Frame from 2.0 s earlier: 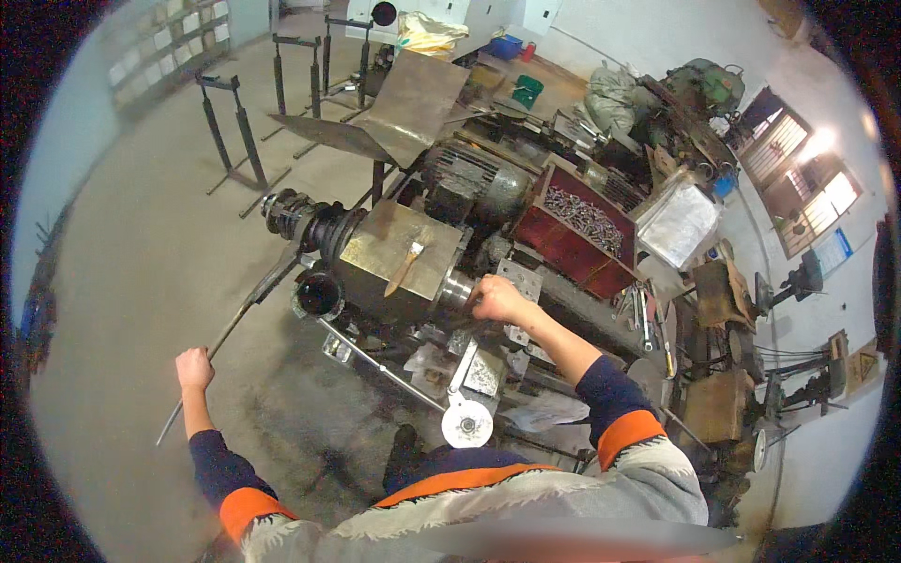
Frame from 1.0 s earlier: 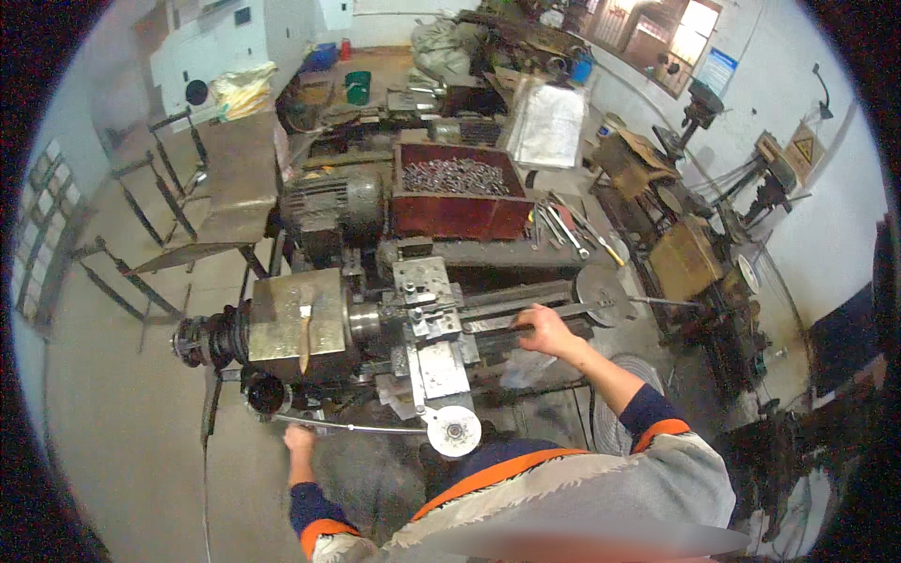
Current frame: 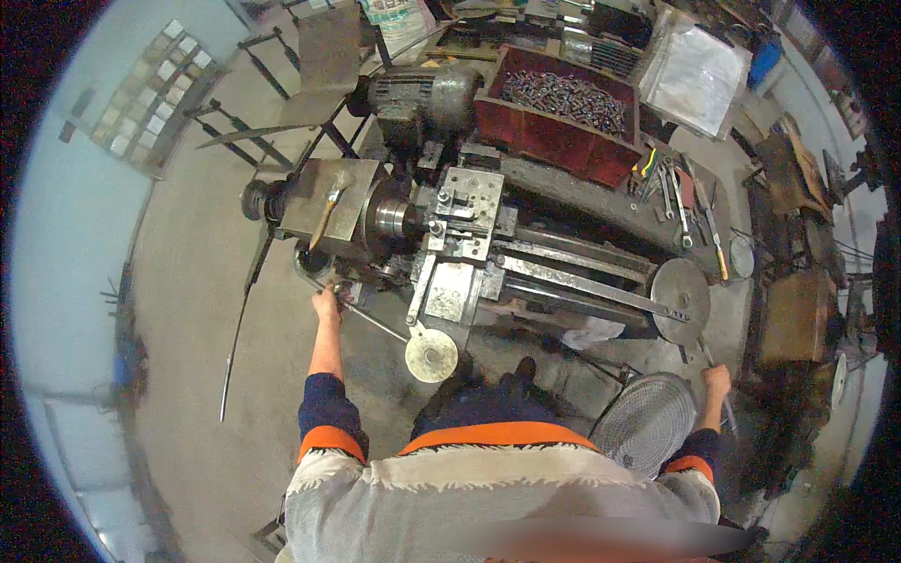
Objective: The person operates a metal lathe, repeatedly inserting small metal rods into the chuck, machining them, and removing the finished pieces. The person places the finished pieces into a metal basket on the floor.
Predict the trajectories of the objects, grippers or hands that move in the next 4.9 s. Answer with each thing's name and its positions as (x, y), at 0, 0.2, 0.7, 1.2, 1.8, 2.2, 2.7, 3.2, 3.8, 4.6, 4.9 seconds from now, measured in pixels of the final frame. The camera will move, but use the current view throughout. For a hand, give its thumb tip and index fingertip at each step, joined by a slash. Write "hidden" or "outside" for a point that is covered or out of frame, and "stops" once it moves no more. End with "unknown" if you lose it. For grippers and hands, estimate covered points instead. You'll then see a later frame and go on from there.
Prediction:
long metal chuck lever: (241, 312) (241, 312) (241, 312) (241, 312) (241, 312) (241, 312) (241, 312) (241, 312) (241, 312) (274, 348) (261, 341)
cross-slide lever with brass disc: (369, 318) (370, 323) (369, 322) (363, 326) (360, 357) (362, 357) (353, 371) stops
carriage feed lever with steel disc: (717, 377) (694, 392) (686, 395) (724, 366) (697, 394) (712, 382) (733, 364) (733, 371) stops
lathe carriage with tool block: (465, 214) (462, 213) (460, 214) (459, 214) (461, 225) (460, 224) (458, 236) stops
small metal rod: (418, 221) (418, 221) (418, 221) (418, 221) (418, 221) (418, 221) (418, 221) (418, 221) (418, 221) (417, 216) (382, 270)
left hand: (332, 280)/(332, 283) (330, 285)/(329, 284) (328, 287)/(327, 283) (326, 296)/(329, 299) (315, 350)/(316, 349) (315, 354)/(319, 353) (298, 367)/(303, 375) (352, 292)/(344, 290) (338, 288)/(332, 281) (283, 357)/(279, 361) (366, 269)/(384, 270)
right hand: (708, 372)/(714, 374) (688, 384)/(695, 385) (680, 384)/(687, 388) (714, 362)/(723, 363) (690, 385)/(698, 387) (704, 373)/(710, 378) (719, 359)/(732, 351) (653, 418)/(663, 411) (561, 255)/(559, 230) (425, 224)/(423, 216) (415, 290)/(387, 277)

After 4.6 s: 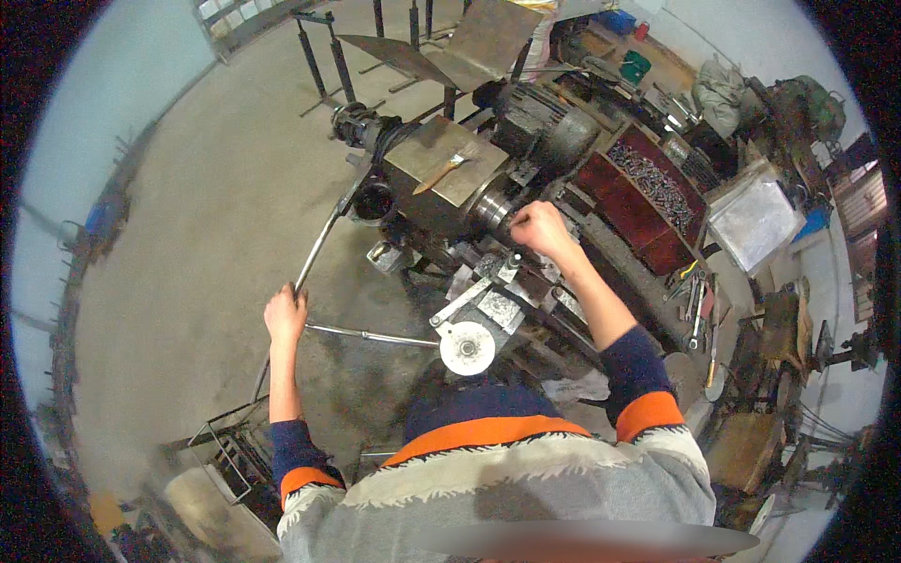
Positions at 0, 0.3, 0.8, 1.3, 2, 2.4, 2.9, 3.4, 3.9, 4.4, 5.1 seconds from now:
long metal chuck lever: (304, 274) (304, 261) (304, 261) (307, 251) (274, 210) (281, 219) stops
cross-slide lever with brass disc: (373, 336) (373, 336) (373, 336) (373, 336) (373, 336) (373, 336) (373, 336) (375, 336) (375, 317) (376, 321) (416, 292)
carriage feed lever with steel disc: (691, 463) (691, 463) (691, 463) (691, 463) (691, 463) (691, 463) (692, 454) (667, 469) (649, 476) stops
lathe carriage with tool block: (532, 267) (532, 267) (532, 267) (532, 267) (532, 267) (532, 267) (532, 267) (528, 256) (537, 247) (538, 248) (544, 237)
small metal rod: (512, 222) (480, 254) (505, 251) (510, 223) stops
left hand: (304, 287)/(295, 290) (464, 245)/(474, 255) (495, 248)/(489, 255) (290, 269)/(281, 268) (251, 232)/(254, 228) (379, 261)/(375, 253) (336, 272)/(333, 262) (296, 314)/(297, 317) (304, 283)/(303, 281) (310, 286)/(309, 287) (373, 236)/(374, 241)
right hand: (516, 233)/(514, 225) (500, 286)/(484, 263) (516, 272)/(514, 258) (512, 233)/(510, 226) (520, 240)/(522, 231) (602, 321)/(605, 305) (675, 420)/(684, 410) (659, 461)/(664, 462) (643, 468)/(649, 470) stops

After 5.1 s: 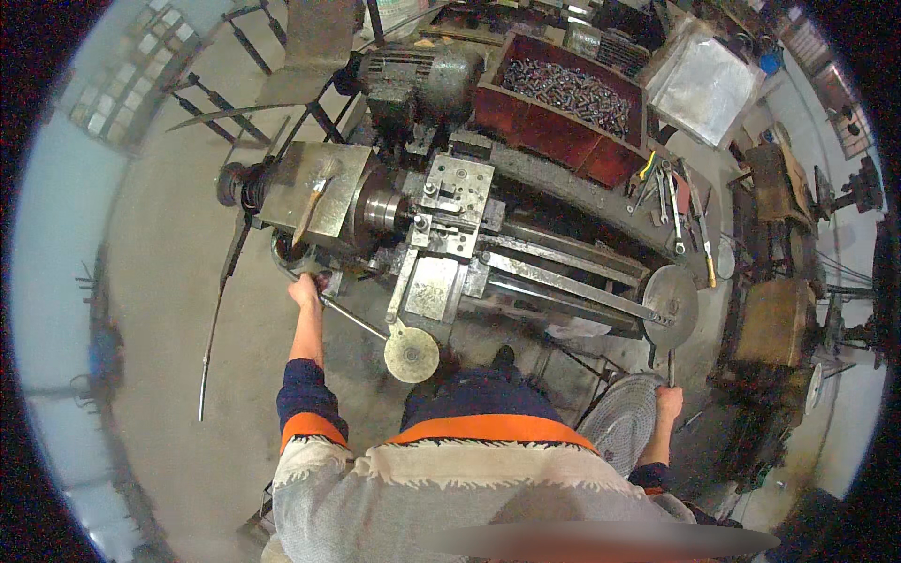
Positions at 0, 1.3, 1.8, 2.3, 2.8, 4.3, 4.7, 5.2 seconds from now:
long metal chuck lever: (217, 307) (217, 307) (217, 307) (225, 310) (258, 320) (271, 320) stops
carriage feed lever with steel disc: (670, 398) (721, 377) stops
small metal rod: (408, 215) (408, 215) (408, 215) (401, 211) (403, 214) (523, 237) (572, 419) (599, 456)
left hand: (307, 269)/(311, 273) (335, 279)/(329, 277) (331, 285)/(325, 282) (221, 328)/(221, 334) (271, 344)/(260, 350) (419, 292)/(421, 286) (439, 302)/(437, 296) (497, 315)/(497, 309)
right hand: (663, 389)/(671, 390) (619, 429)/(627, 429) (568, 280)/(575, 258) (413, 226)/(412, 216) (419, 229)/(421, 216) (525, 254)/(521, 227) (561, 423)/(569, 417) (582, 464)/(589, 464)

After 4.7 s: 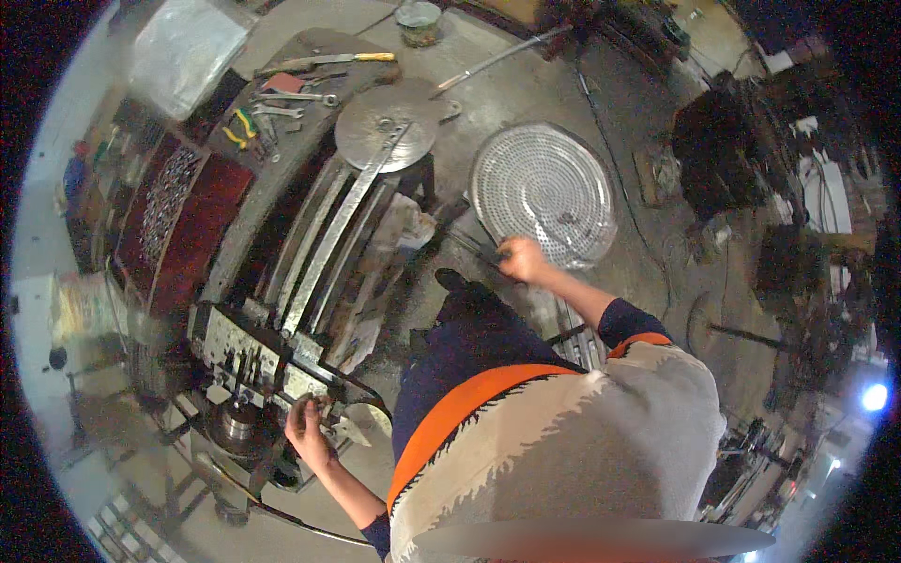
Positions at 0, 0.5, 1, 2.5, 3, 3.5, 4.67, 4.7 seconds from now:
long metal chuck lever: (298, 524) (298, 524) (298, 524) outside (316, 555) outside outside outside
cross-slide lever with brass disc: (323, 469) (323, 469) (323, 469) (323, 469) (323, 469) (323, 469) (342, 464) (343, 463)
carriage feed lever with steel disc: (500, 56) (500, 56) (500, 56) (500, 56) (500, 56) (500, 56) (504, 93) (508, 95)
lathe carriage with tool block: (246, 359) (246, 359) (246, 359) (246, 359) (246, 359) (246, 359) (263, 333) (265, 330)
small metal rod: (503, 253) (567, 220) hidden hidden hidden hidden hidden hidden
small metal rod: hidden hidden (399, 293) (241, 399) (242, 396) (241, 411) stops
left hand: (309, 403)/(310, 398) (323, 355)/(322, 350) (345, 356)/(345, 356) (369, 551)/(370, 551) (367, 538)/(363, 540) (322, 530)/(317, 530) (319, 480)/(326, 478) (315, 473)/(321, 471)
right hand: (505, 265)/(503, 253) (572, 241)/(576, 231) (428, 325)/(407, 304) (253, 389)/(247, 386) (259, 383)/(251, 382) (258, 389)/(243, 391) (491, 107)/(493, 96) (499, 107)/(502, 96)

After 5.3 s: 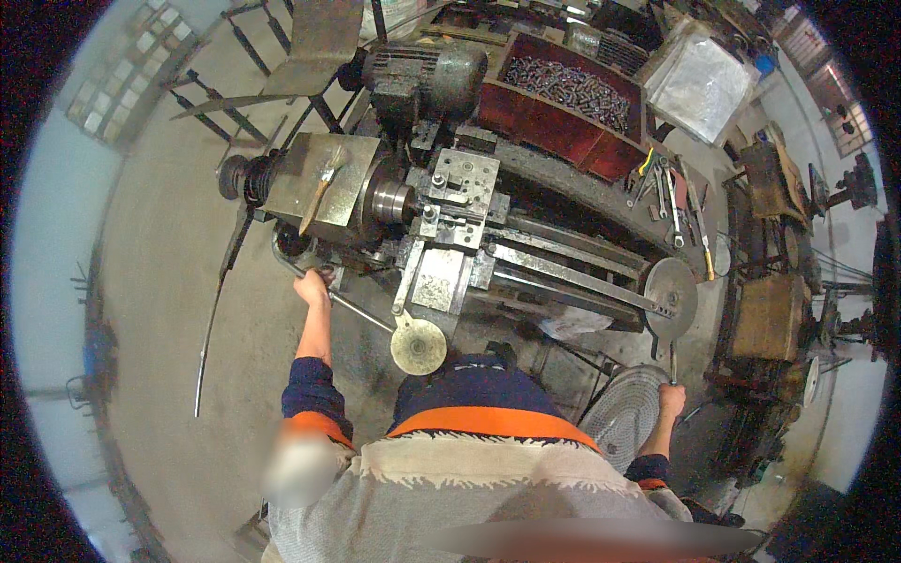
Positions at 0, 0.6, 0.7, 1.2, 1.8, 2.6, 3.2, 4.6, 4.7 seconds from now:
cross-slide lever with brass disc: (353, 307) (349, 314) (349, 330) (340, 342) (348, 349) (301, 364) stops
carriage feed lever with steel disc: (672, 397) (706, 372) (705, 369) (678, 389) (716, 367) stops
small metal rod: (415, 207) (415, 207) (415, 207) (415, 207) (415, 207) (415, 207) (415, 207) (420, 244) (416, 244)
left hand: (310, 266)/(311, 266) (305, 294)/(307, 296) (300, 313)/(303, 315) (282, 339)/(284, 338) (297, 355)/(304, 360) (334, 280)/(326, 281) (300, 270)/(295, 267) (417, 244)/(421, 246) (411, 245)/(413, 245)
right hand: (664, 388)/(673, 390) (694, 363)/(702, 366) (693, 363)/(700, 366) (669, 380)/(676, 384) (702, 357)/(709, 359) (639, 399)/(645, 401) (528, 222)/(528, 199) (439, 270)/(424, 252) (440, 265)/(425, 252)

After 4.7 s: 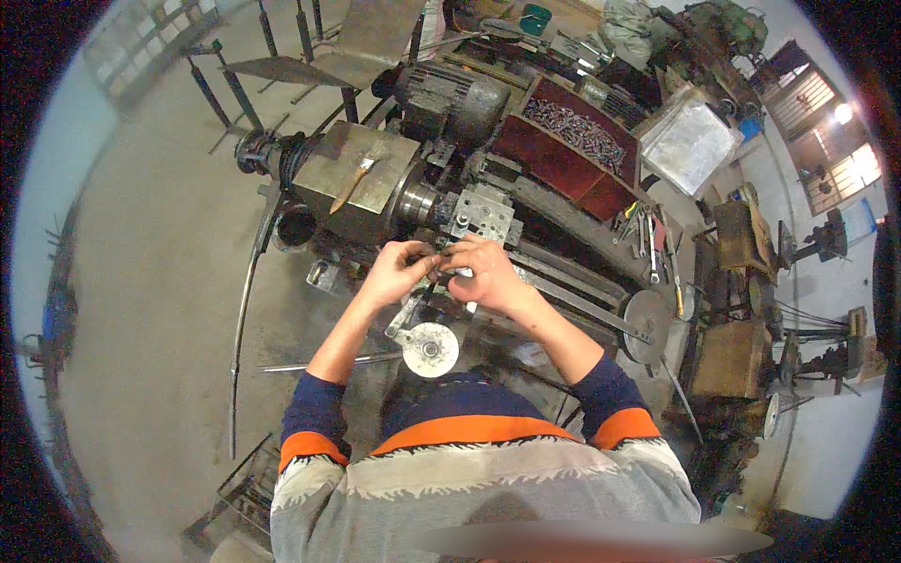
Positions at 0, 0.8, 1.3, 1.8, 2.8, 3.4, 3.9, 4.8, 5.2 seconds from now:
long metal chuck lever: (244, 312) (248, 296) (204, 273) (204, 282) stops
cross-slide lever with brass disc: (306, 367) (306, 367) (306, 367) (306, 367) (348, 359) (344, 339) (345, 341) (383, 296) (380, 301)
carriage feed lever with steel disc: (684, 401) (684, 401) (684, 401) (684, 401) (673, 390) (650, 409) (645, 407) (647, 408) (663, 397)
lathe carriage with tool block: (480, 224) (480, 224) (480, 224) (480, 224) (452, 242) (462, 234) (449, 236) (453, 223) (452, 222)
small metal rod: (438, 259) (444, 210) (459, 213) (443, 212) stops
left hand: (438, 259)/(437, 260) (247, 337)/(239, 334) (185, 292)/(186, 290) (323, 284)/(314, 279) (257, 355)/(260, 364) (261, 325)/(257, 327) (256, 328)/(250, 326) (314, 265)/(318, 268) (310, 270)/(312, 272)
right hand: (459, 280)/(447, 267) (445, 218)/(445, 212) (453, 224)/(457, 216) (533, 256)/(528, 240) (660, 384)/(665, 383) (639, 401)/(646, 402) (639, 400)/(643, 402) (640, 400)/(645, 404) (654, 389)/(661, 392)

